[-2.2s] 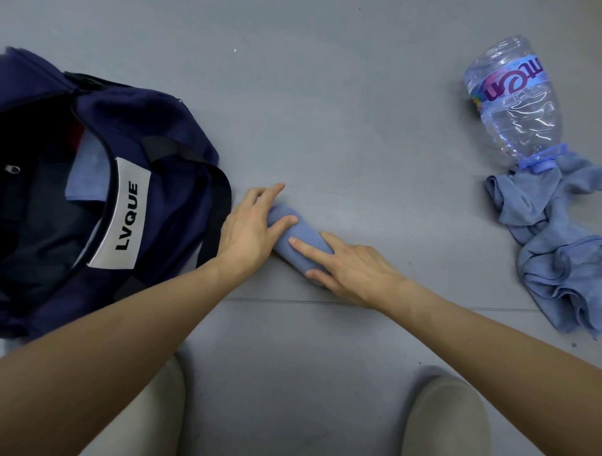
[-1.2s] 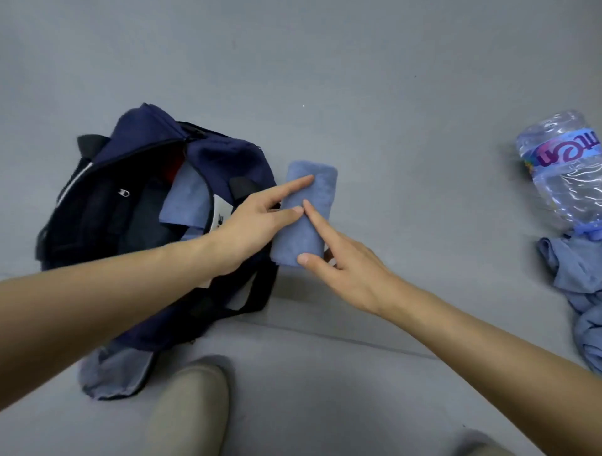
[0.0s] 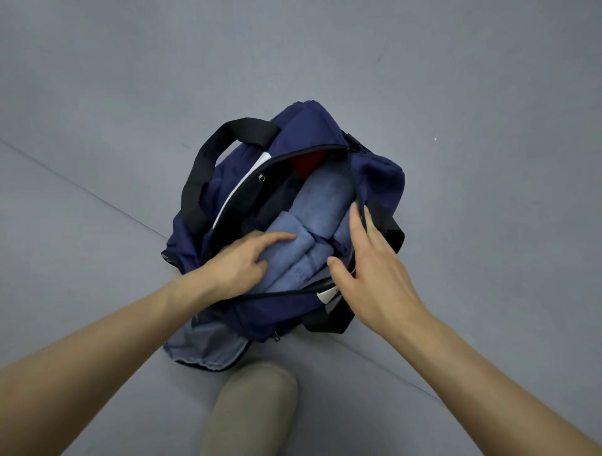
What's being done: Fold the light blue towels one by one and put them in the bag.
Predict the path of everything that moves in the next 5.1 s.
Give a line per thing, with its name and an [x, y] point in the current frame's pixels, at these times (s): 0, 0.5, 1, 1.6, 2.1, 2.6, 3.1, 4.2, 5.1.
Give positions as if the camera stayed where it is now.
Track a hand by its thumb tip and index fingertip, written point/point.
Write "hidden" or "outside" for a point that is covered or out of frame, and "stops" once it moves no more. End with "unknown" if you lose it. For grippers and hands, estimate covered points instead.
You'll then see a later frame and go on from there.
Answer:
light blue towel: [280, 252] [290, 249] [293, 251] hidden hidden hidden hidden [288, 255] [288, 255]
light blue towel: outside outside outside outside outside outside outside [574, 355] outside
left hand: [258, 263]/[294, 234] [278, 259]/[299, 226] [286, 262]/[302, 227] [387, 201]/[413, 177] outside outside outside [502, 239]/[505, 247] unknown
right hand: [331, 255]/[356, 198] [351, 254]/[366, 176] [343, 259]/[365, 186] [522, 348]/[538, 285] outside outside outside [547, 328]/[545, 337] unknown

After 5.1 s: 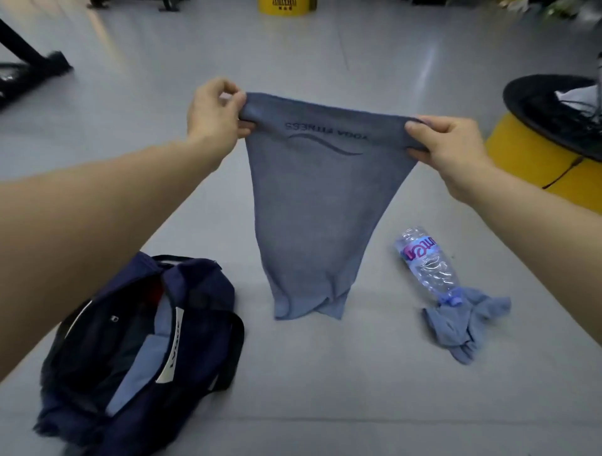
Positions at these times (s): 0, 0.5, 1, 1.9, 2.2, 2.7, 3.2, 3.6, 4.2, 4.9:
light blue towel: [318, 202] [331, 203] [317, 337] [317, 317] [315, 326] [314, 329] [315, 335] [312, 347] [311, 352] [306, 356]
left hand: [239, 97]/[242, 101] [214, 158]/[229, 156] [254, 403]/[253, 412] [283, 298]/[287, 282] [283, 384]/[286, 355] [263, 390]/[269, 368] [259, 383]/[263, 378] [255, 393]/[258, 393] [258, 322]/[263, 313] [285, 334]/[293, 309]
right hand: [405, 128]/[401, 121] [434, 203]/[426, 181] [370, 423]/[363, 415] [353, 299]/[363, 283] [339, 395]/[340, 365] [348, 392]/[340, 379] [357, 398]/[352, 384] [369, 409]/[357, 401] [361, 329]/[357, 326] [326, 437]/[318, 400]

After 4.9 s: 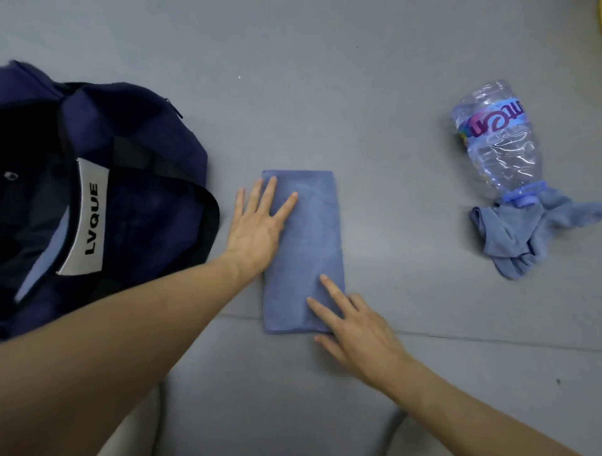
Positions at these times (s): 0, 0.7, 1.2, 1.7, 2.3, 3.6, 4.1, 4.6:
light blue towel: [304, 251] [310, 241] [314, 237] [308, 242] [308, 241] [300, 255] [300, 254] [293, 265]
left hand: [278, 221]/[291, 189] [274, 324]/[289, 280] [275, 293]/[285, 280] [282, 268]/[289, 243] [276, 304]/[292, 261] [279, 294]/[289, 255] [274, 267]/[286, 241] [282, 242]/[259, 234]
right hand: [321, 343]/[315, 304] [323, 323]/[311, 297] [315, 310]/[318, 299] [329, 274]/[326, 240] [319, 307]/[321, 264] [318, 306]/[320, 257] [315, 289]/[321, 265] [313, 275]/[293, 249]

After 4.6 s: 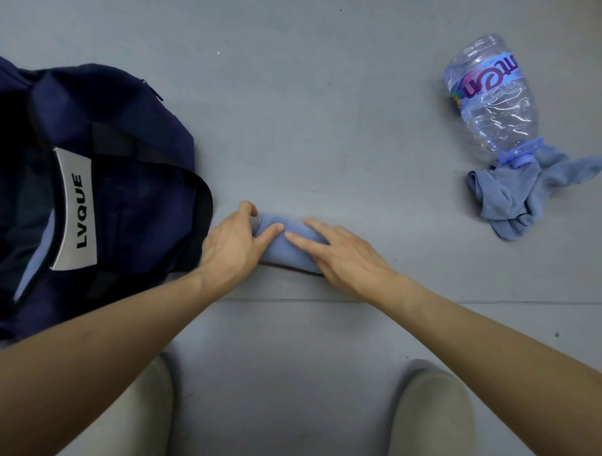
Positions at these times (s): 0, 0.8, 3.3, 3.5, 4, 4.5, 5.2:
light blue towel: [292, 244] [159, 139] hidden hidden hidden [8, 166] [8, 166]
light blue towel: [522, 190] [522, 190] [522, 190] [522, 190] [521, 181] [381, 189] [317, 169]
left hand: [278, 222]/[255, 216] [172, 149]/[154, 85] [208, 132]/[191, 56] [332, 193]/[336, 130] [376, 232]/[379, 192] [412, 150]/[431, 121] unknown
right hand: [312, 253]/[290, 228] [192, 179]/[173, 116] [379, 198]/[388, 145] [472, 202]/[491, 170] [503, 203]/[503, 209] [474, 133]/[483, 155] unknown

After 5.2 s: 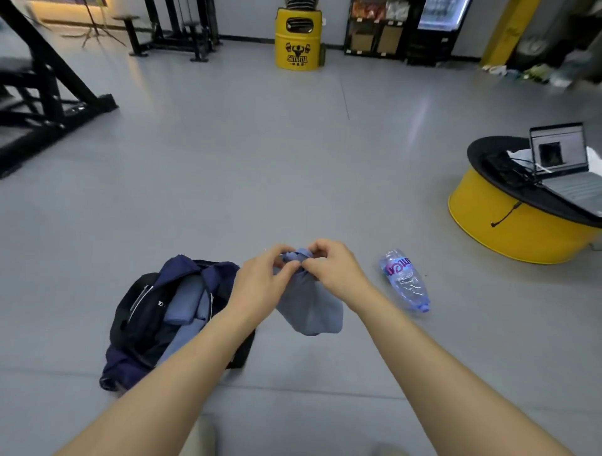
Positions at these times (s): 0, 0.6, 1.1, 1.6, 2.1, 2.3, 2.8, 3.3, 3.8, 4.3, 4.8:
light blue towel: [309, 299] [302, 300] [304, 288] [286, 310] [298, 316] [292, 316] [306, 305] [332, 227] [336, 163] [307, 294] [302, 321]
left hand: [298, 258]/[299, 252] [292, 268]/[294, 269] [274, 266]/[280, 274] [304, 250]/[299, 251] [301, 250]/[305, 255] [298, 248]/[305, 250] [261, 255]/[256, 260] [248, 145]/[247, 154] [245, 99]/[248, 103] [248, 326]/[251, 329] [253, 359]/[255, 360]
right hand: [304, 263]/[301, 261] [298, 260]/[301, 265] [319, 248]/[320, 252] [298, 259]/[290, 245] [307, 252]/[303, 251] [313, 248]/[302, 247] [353, 250]/[346, 246] [394, 139]/[389, 139] [430, 127]/[426, 126] [358, 344]/[356, 344] [342, 386]/[339, 386]

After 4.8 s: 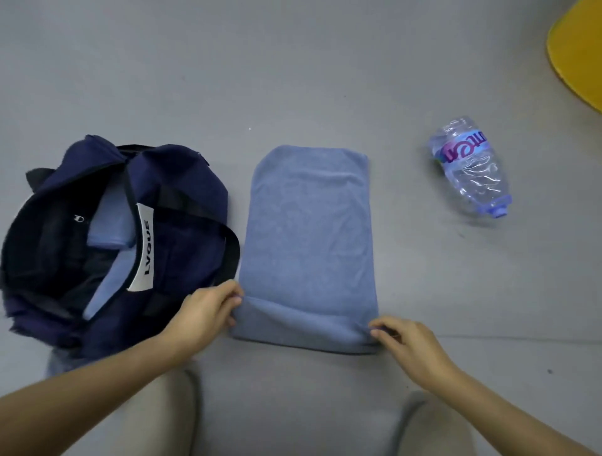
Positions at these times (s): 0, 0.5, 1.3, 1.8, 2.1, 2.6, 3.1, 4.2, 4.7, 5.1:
light blue towel: [309, 249] [312, 186] [312, 197] [313, 253] [314, 252] [314, 240] [316, 241] [321, 253] [320, 255] [313, 275]
left hand: [234, 299]/[236, 303] [256, 126]/[257, 114] [254, 242]/[259, 236] [235, 307]/[244, 301] [263, 304]/[266, 286] [264, 295]/[271, 269] [253, 295]/[268, 274] [274, 212]/[272, 207] [298, 274]/[293, 248] [296, 294]/[299, 262]
right hand: [371, 335]/[368, 338] [367, 129]/[372, 116] [363, 247]/[364, 228] [374, 320]/[368, 314] [352, 329]/[349, 303] [361, 302]/[354, 283] [358, 300]/[353, 298] [380, 240]/[379, 238] [360, 279]/[358, 255] [334, 332]/[330, 296]

